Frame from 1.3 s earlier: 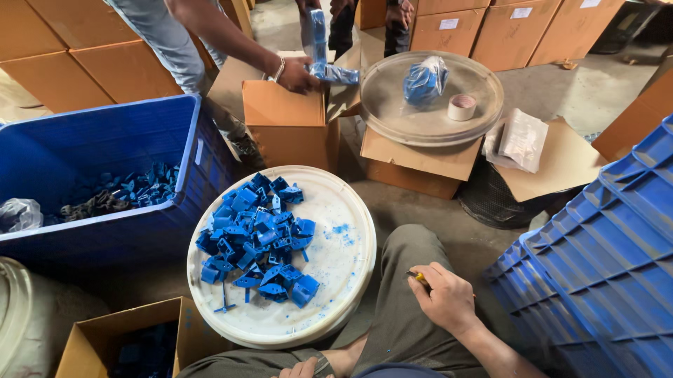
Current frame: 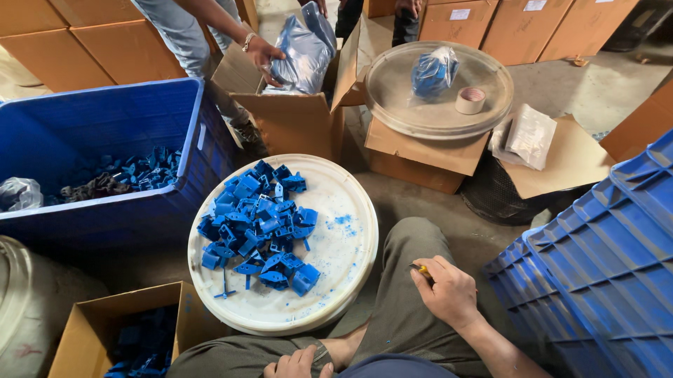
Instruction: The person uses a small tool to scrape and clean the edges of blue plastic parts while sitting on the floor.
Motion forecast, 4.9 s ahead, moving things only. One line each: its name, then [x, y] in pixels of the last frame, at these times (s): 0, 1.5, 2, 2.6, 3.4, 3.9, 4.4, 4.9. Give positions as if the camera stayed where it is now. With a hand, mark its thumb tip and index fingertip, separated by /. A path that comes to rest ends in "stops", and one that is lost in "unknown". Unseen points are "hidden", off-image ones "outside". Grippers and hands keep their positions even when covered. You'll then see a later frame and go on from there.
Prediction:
left hand: [325, 369]/[308, 347] [326, 368]/[309, 348] [325, 370]/[309, 348] [325, 370]/[309, 346] [325, 369]/[309, 345] [324, 366]/[308, 348] [336, 341]/[321, 327] [374, 289]/[363, 278]

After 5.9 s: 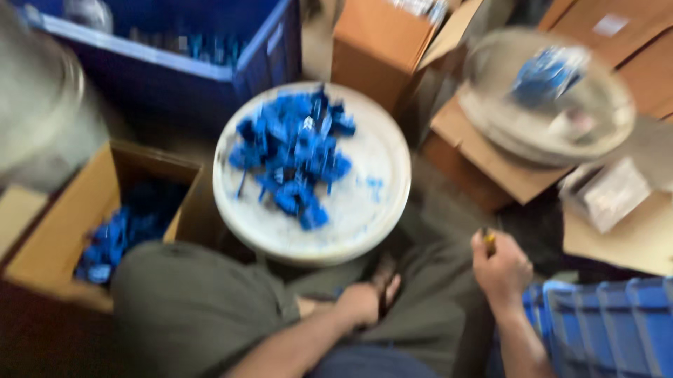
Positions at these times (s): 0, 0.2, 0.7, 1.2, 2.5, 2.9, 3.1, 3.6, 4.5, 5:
small yellow-handled knife: [489, 240] [470, 231] [356, 190] [344, 200] [344, 209] [345, 197] [342, 201] [339, 200] [327, 208] [331, 211]
blue plastic part: [313, 215] [313, 215] [313, 215] hidden [326, 251] [330, 255] [333, 250] [329, 249] [332, 254] [334, 255]
left hand: [381, 302]/[391, 280] [377, 296]/[379, 290] [335, 237]/[330, 238] [290, 224]/[294, 234] [337, 234]/[336, 221] [327, 239]/[328, 230] [324, 224]/[327, 219] [319, 215]/[326, 213] [314, 203]/[319, 206] [320, 206]/[320, 206]
right hand: [476, 235]/[487, 234] [456, 227]/[466, 223] [350, 193]/[352, 185] [319, 202]/[329, 200] [337, 212]/[341, 206] [336, 201]/[342, 199] [333, 204]/[337, 202] [333, 201]/[332, 200] [310, 228]/[324, 207] [312, 231]/[331, 216]

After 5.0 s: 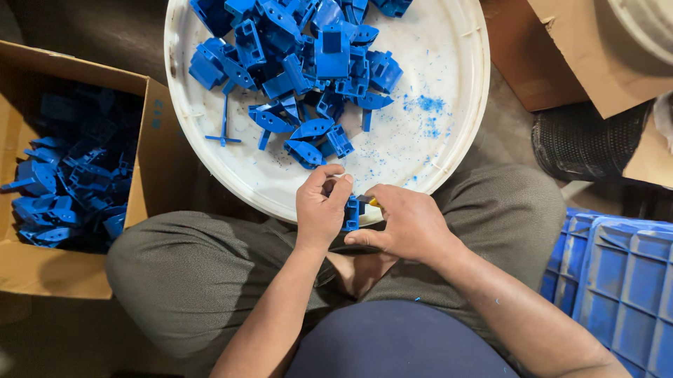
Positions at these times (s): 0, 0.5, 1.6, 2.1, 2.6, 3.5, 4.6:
left hand: [349, 179]/[347, 175] [350, 180]/[347, 176] [327, 178]/[355, 188] [333, 179]/[348, 189] [332, 178]/[349, 190] [333, 180]/[349, 192] [331, 179]/[341, 198]
right hand: [349, 241]/[370, 203] [347, 239]/[380, 214] [367, 209]/[371, 201] [347, 226]/[374, 204] stops

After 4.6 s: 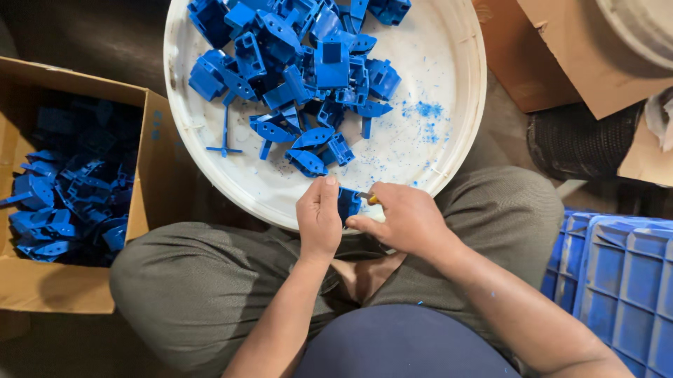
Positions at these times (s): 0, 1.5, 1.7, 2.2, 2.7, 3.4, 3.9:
blue plastic part: [348, 205] [343, 191] [345, 192] [344, 189] [346, 206] stops
left hand: [329, 179]/[339, 198] [342, 193]/[339, 188] [344, 195]/[341, 191] [343, 190]/[340, 188] [335, 177]/[342, 190] stops
right hand: [350, 223]/[375, 203] [348, 215]/[373, 206] [348, 212]/[381, 211] [348, 211]/[382, 216] [346, 238]/[364, 195] [344, 243]/[373, 206] [343, 235]/[371, 206]

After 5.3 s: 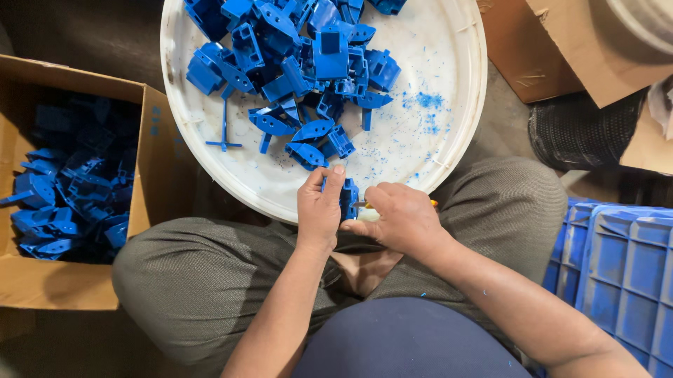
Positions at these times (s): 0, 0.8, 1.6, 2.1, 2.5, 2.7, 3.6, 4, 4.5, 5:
small yellow-handled knife: [370, 205] [369, 206] [375, 194] [378, 196] [378, 200] [377, 200] [368, 190] [381, 212] [375, 199] [368, 203]
left hand: [339, 169]/[342, 188] [337, 167]/[341, 184] [313, 173]/[320, 172] [318, 177]/[324, 173] [318, 177]/[325, 173] [319, 177]/[325, 174] [343, 177]/[348, 184] [332, 174]/[337, 182] [325, 172]/[327, 177] [331, 173]/[329, 180]
right hand: [346, 227]/[374, 207] [344, 229]/[377, 210] [354, 211]/[376, 203] [354, 209]/[382, 204] [353, 209]/[382, 208] [355, 208]/[382, 209] [369, 189]/[374, 185] [358, 212]/[367, 208] [354, 223]/[366, 197] [347, 222]/[364, 201]

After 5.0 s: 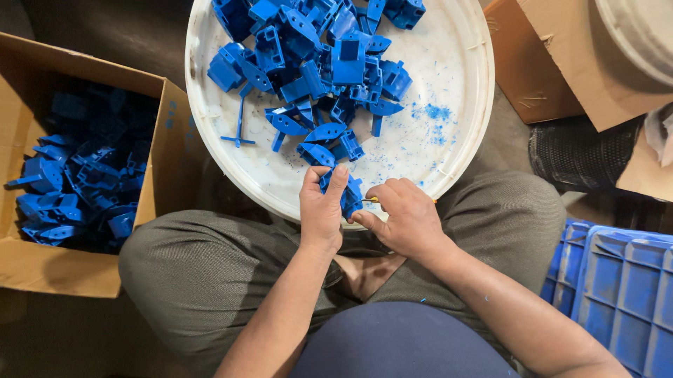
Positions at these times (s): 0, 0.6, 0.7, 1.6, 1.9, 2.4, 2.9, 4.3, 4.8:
small yellow-handled knife: [374, 200] [396, 208] [397, 206] [403, 198] [394, 197] [378, 194] [401, 195] [376, 190] [378, 193]
blue plastic part: [348, 196] [347, 195] [346, 199] [334, 177] [342, 192] [346, 192] [351, 195] [359, 200] [359, 201]
left hand: [340, 169]/[336, 175] [341, 179]/[337, 179] [345, 167]/[339, 162] [333, 154]/[329, 158] [338, 176]/[335, 166] [344, 164]/[336, 171] [358, 170]/[347, 175] [356, 162]/[358, 162] [359, 165]/[357, 164]
right hand: [353, 216]/[370, 197] [357, 222]/[370, 203] [360, 212]/[369, 196] [372, 197]/[369, 192] [379, 207]/[369, 198] [362, 207]/[369, 191] [357, 218]/[374, 199] [356, 229]/[370, 185] [353, 229]/[378, 197]

